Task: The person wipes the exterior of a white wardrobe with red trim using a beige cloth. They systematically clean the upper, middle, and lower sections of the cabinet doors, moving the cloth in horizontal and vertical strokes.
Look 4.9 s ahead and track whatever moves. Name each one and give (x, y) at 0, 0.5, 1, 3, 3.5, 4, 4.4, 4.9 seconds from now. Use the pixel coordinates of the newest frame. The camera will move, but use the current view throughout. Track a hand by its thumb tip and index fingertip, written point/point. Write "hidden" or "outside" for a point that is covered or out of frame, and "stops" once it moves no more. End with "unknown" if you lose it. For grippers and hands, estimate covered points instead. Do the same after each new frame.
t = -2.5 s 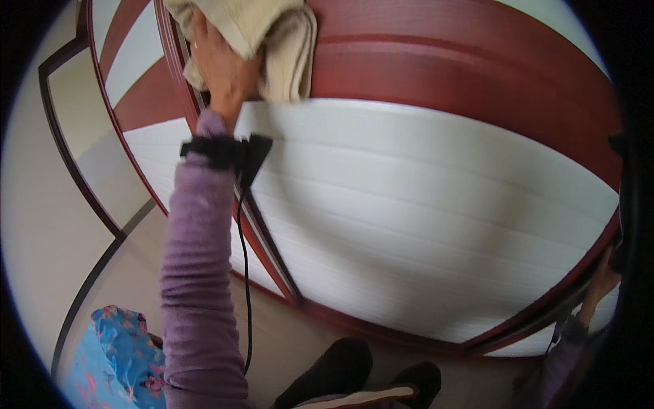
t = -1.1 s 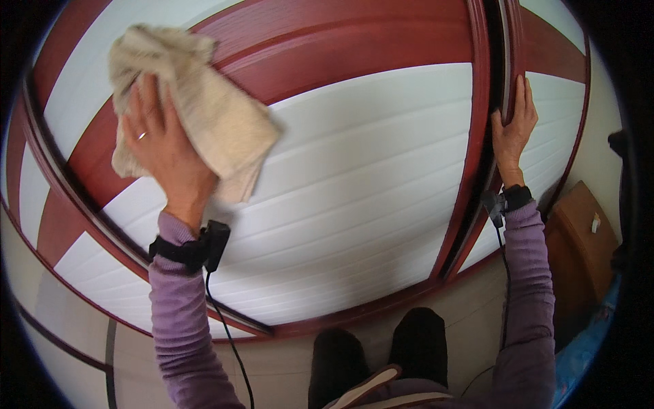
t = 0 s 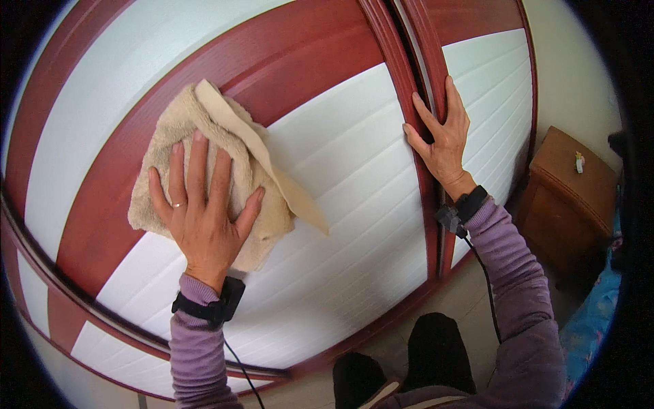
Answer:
beige cloth: (217, 172) (225, 87) (310, 88) (276, 356) (305, 361) (354, 329) (363, 302) (409, 280)
left hand: (255, 186)/(230, 147) (260, 87)/(238, 41) (344, 104)/(334, 54) (280, 357)/(272, 366) (301, 364)/(305, 357) (376, 322)/(366, 319) (391, 299)/(379, 285) (433, 267)/(412, 263)
right hand: (410, 126)/(416, 96) (417, 133)/(410, 103) (428, 129)/(419, 98) unknown

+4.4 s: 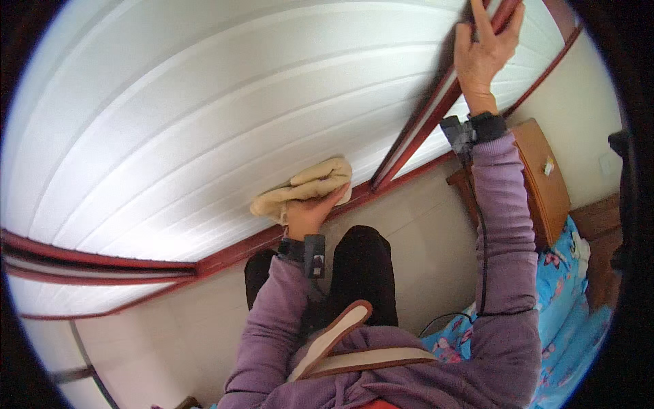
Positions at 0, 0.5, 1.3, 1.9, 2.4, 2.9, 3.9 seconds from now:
beige cloth: (305, 188) (356, 175) (376, 113) outside hidden (239, 56) (326, 177)
left hand: (342, 192)/(326, 170) (388, 170)/(362, 158) (364, 102)/(385, 89) outside unknown

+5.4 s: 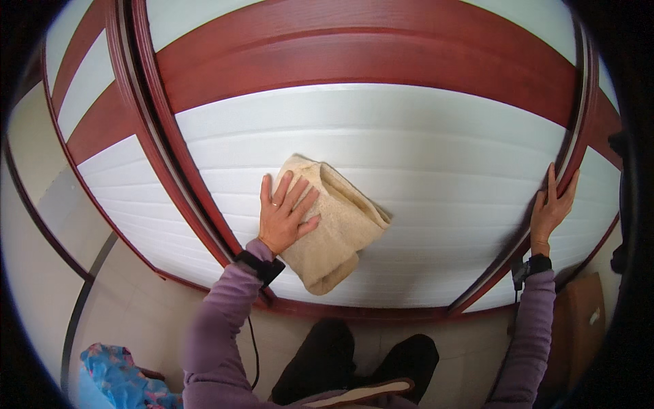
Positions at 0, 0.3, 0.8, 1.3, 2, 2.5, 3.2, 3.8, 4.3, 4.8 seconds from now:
beige cloth: (327, 223) (325, 221) (328, 219) (314, 240) (355, 271) (351, 289) (484, 195) (437, 169) outside (235, 54)
left hand: (317, 218)/(313, 196) (317, 212)/(316, 195) (318, 210)/(310, 193) (293, 217)/(296, 208) (310, 292)/(298, 239) (336, 266)/(345, 248) (302, 249)/(315, 245) (297, 258)/(259, 239) (308, 265)/(272, 246) (325, 277)/(292, 259)
right hand: (549, 188)/(553, 162) (549, 189)/(552, 163) (350, 267)/(356, 252) (349, 252)/(357, 238) (397, 203)/(385, 195) (371, 281)/(381, 228) (496, 204)/(509, 177) (435, 205)/(412, 180) (414, 42)/outside (244, 77)/(203, 59)

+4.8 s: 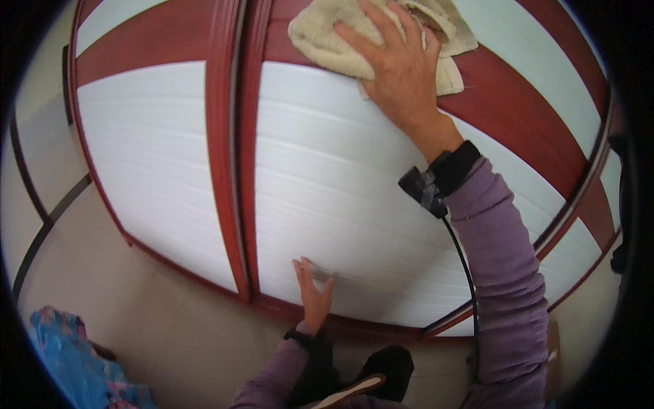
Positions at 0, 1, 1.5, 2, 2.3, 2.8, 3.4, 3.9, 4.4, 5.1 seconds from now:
beige cloth: (380, 41) (302, 186) (405, 106) (369, 226) (447, 232) (508, 260) (417, 235) (412, 237) (410, 268) (365, 224)
left hand: (333, 280)/(304, 256) (332, 282)/(304, 258) (329, 282)/(302, 257) (322, 284)/(298, 258) (319, 283)/(296, 257) (316, 283)/(292, 256) (322, 286)/(295, 256) (388, 269)/(391, 248) (419, 270)/(419, 236) (377, 244)/(372, 208)
right hand: (370, 65)/(350, 25) (301, 216)/(283, 206) (398, 142)/(373, 109) (359, 249)/(346, 239) (440, 254)/(432, 238) (493, 266)/(512, 255) (391, 256)/(413, 233) (385, 265)/(408, 236) (401, 256)/(432, 232) (471, 290)/(492, 276)

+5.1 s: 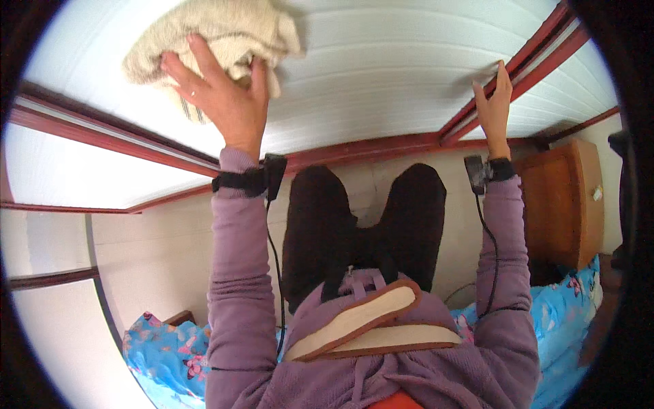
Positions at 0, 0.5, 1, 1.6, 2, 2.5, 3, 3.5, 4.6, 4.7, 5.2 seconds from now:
beige cloth: (215, 51) (149, 88) (58, 48) hidden hidden hidden (112, 77) (189, 126) (257, 164) (256, 164) (293, 150)
left hand: (268, 59)/(196, 32) (183, 93)/(127, 82) unknown
right hand: (476, 79)/(501, 60) (463, 93)/(485, 68) (460, 94)/(483, 67) (457, 92)/(484, 69) (459, 93)/(486, 69) (459, 93)/(486, 68) (462, 90)/(487, 66) (467, 87)/(489, 64) stops

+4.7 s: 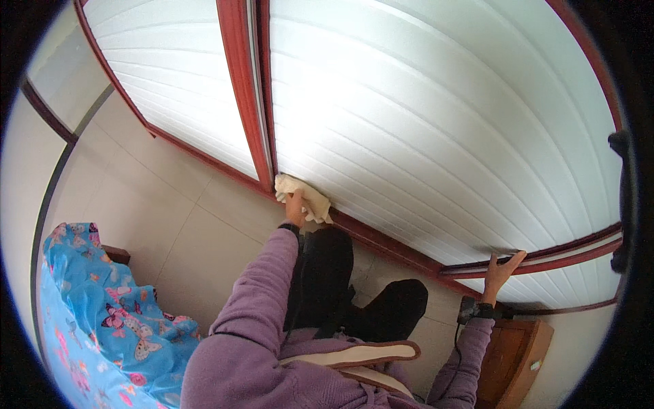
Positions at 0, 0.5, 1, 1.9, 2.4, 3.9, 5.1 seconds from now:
beige cloth: (304, 197) (349, 214) (383, 214) (556, 88) (510, 171) (535, 211) (464, 241)
left hand: (310, 196)/(299, 186) (345, 224)/(349, 200) (374, 197)/(374, 191) (540, 139)/(563, 128) (495, 208)/(513, 194) (446, 37)/(476, 17) (471, 49)/(496, 21)
right hand: (498, 253)/(525, 249) (496, 252)/(524, 249) (492, 253)/(523, 249) (491, 254)/(523, 249) (483, 242)/(515, 233) (501, 208)/(545, 216) (450, 234)/(467, 242)

